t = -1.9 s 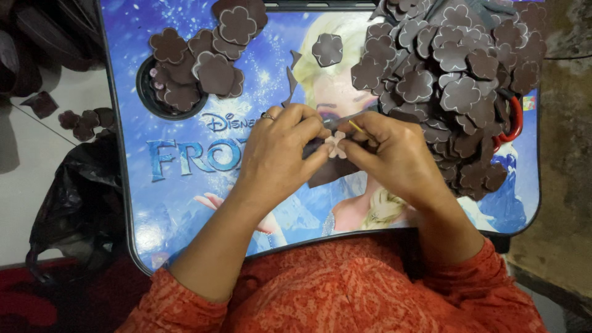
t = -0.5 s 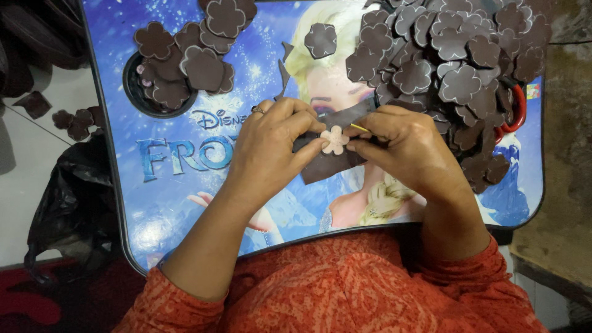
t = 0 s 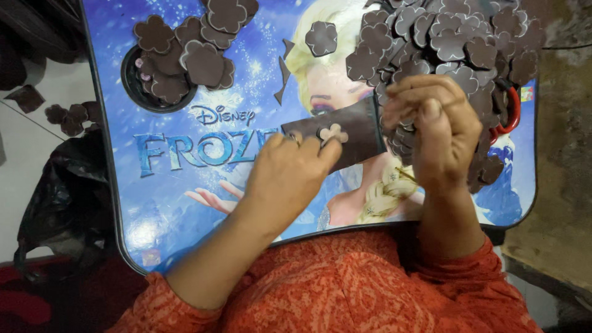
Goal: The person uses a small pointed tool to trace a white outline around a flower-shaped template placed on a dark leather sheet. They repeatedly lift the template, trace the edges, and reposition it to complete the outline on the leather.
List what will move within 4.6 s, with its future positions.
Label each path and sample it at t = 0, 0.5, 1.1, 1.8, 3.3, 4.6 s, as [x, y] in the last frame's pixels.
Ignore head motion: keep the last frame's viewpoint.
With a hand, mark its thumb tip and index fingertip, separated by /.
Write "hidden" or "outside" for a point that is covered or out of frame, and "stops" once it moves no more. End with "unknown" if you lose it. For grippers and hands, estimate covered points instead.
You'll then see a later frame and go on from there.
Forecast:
thin gold tracing pen: [407, 115] [363, 139] [357, 139] [358, 141] [368, 130] [376, 130]
left hand: [322, 158]/[334, 141] [327, 176]/[335, 143] [326, 176]/[337, 144] [329, 176]/[336, 152] [329, 174]/[336, 143] [328, 169]/[342, 134]
right hand: [434, 105]/[401, 107] [352, 132]/[351, 133] [342, 134]/[343, 132] [342, 137]/[346, 138] [354, 122]/[355, 126] [364, 123]/[371, 129]

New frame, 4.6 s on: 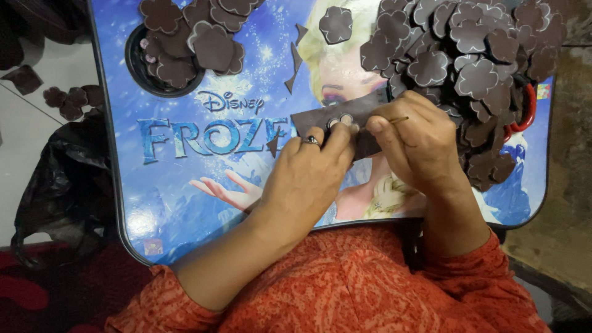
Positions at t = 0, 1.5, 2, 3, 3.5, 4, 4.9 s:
pale pink flower template: [345, 125] [347, 128] [346, 127] [344, 126] [336, 118] [320, 91] [349, 107]
thin gold tracing pen: [385, 124] [373, 138] [374, 139] [412, 131] [376, 119] [349, 110] [365, 117]
small brown leather piece: [335, 123] [347, 118] [346, 117] [339, 124] [337, 126] [335, 128] hidden
left hand: [334, 162]/[349, 127] [331, 138]/[342, 126] [327, 138]/[345, 125] [317, 111]/[339, 100] [338, 123]/[332, 106] [315, 91]/[311, 85] [301, 78]/[287, 49]
right hand: [373, 116]/[380, 123] [349, 137]/[360, 135] [349, 138]/[356, 134] [409, 116]/[392, 126] [393, 101]/[384, 92] [340, 144]/[346, 108] [354, 115]/[361, 100]

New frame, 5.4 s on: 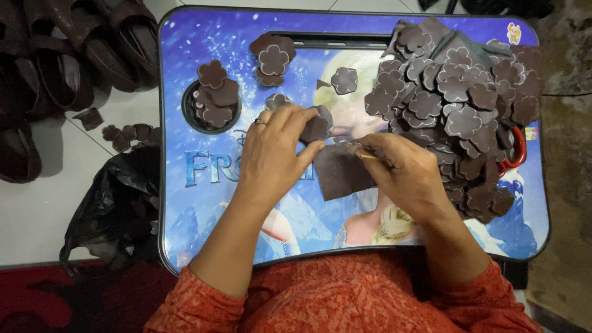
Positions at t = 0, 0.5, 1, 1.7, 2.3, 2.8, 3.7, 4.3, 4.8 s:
pale pink flower template: [356, 146] [375, 134] [374, 142] [361, 164] [351, 171] stops
thin gold tracing pen: [369, 156] [396, 142] [406, 143] [391, 157] [376, 164] [376, 164] [385, 178] stops
small brown leather piece: [316, 125] [348, 167] [350, 171] [348, 173] [349, 173] [348, 173] [350, 178] stops
brown leather piece with flower outline: [278, 104] [314, 124] stops
left hand: [319, 146]/[311, 112] [359, 194]/[354, 144] [348, 193]/[349, 155] [344, 190]/[344, 159] [340, 192]/[344, 157] [339, 192]/[343, 157] [341, 172]/[341, 160] stops
right hand: [363, 155]/[365, 139] [383, 136]/[388, 129] [386, 142]/[385, 137] [368, 160]/[369, 150] [357, 166]/[356, 157] [357, 165]/[356, 156] [358, 186]/[368, 165] [372, 183]/[368, 164] [378, 180]/[368, 163]

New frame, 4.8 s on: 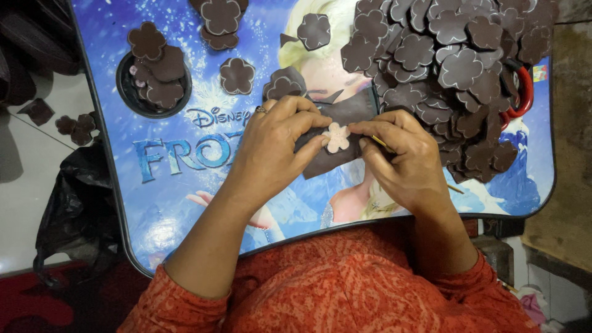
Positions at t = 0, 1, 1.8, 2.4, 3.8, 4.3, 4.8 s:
pale pink flower template: [336, 137] [337, 137] [347, 134] stops
thin gold tracing pen: [380, 142] [427, 143] [367, 152] [368, 153] [372, 138] [372, 135] [383, 128]
small brown leather piece: [335, 145] [333, 136] [340, 132] [340, 133] [341, 129] stops
left hand: [325, 141]/[325, 124] [329, 173]/[340, 140] [340, 176]/[343, 157] [339, 178]/[342, 155] [338, 181]/[343, 145] [337, 178]/[344, 141] [335, 178]/[347, 135]
right hand: [368, 144]/[355, 125] [433, 133]/[408, 131] [355, 145]/[352, 145] [355, 144]/[353, 145] [365, 132]/[363, 133] [366, 126]/[365, 129] [377, 118]/[373, 121]

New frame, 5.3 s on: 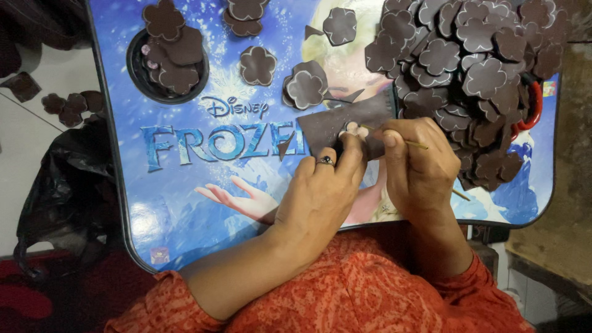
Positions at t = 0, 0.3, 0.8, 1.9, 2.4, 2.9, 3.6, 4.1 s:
right hand: [388, 129]/[385, 135] [391, 128]/[389, 137] [387, 125]/[384, 132] [395, 124]/[390, 130] [401, 127]/[395, 131] [401, 133]/[395, 141] [400, 131]/[393, 143] [396, 134]/[392, 145]

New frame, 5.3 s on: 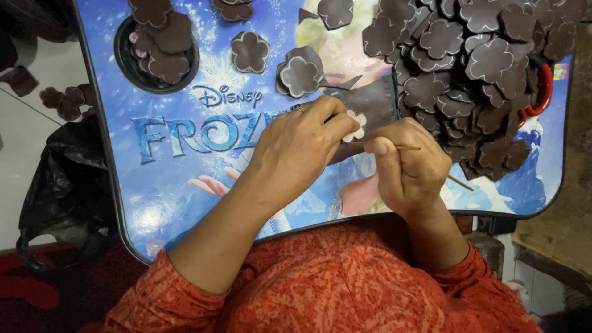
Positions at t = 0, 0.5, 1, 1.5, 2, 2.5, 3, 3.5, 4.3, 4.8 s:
pale pink flower template: [353, 126] [354, 125] [355, 124] [355, 124] [355, 124] [354, 125] [338, 119] [317, 101] [307, 89] [329, 111]
thin gold tracing pen: [387, 145] [384, 153] [392, 145] [399, 139] [389, 145] [425, 135] [435, 124] [402, 111] [355, 103] [345, 107]
small brown leather piece: [355, 130] [355, 129] [357, 128] [358, 128] [358, 127] [357, 127] [347, 121] [338, 114] [330, 121] hidden
left hand: [339, 137]/[352, 125] [340, 137]/[354, 123] [350, 139]/[353, 124] [348, 139]/[353, 125] [347, 139]/[353, 124] [354, 142]/[353, 125] [341, 120]/[342, 98] [325, 108]/[330, 82] [298, 86]/[294, 64] [326, 112]/[330, 94]
right hand: [377, 133]/[374, 147] [375, 140]/[376, 143] [385, 131]/[382, 143] [395, 125]/[391, 141] [382, 132]/[379, 143] [426, 124]/[408, 134] [431, 118]/[402, 125] [392, 115]/[385, 113] [342, 120]/[351, 102] [333, 126]/[336, 99]

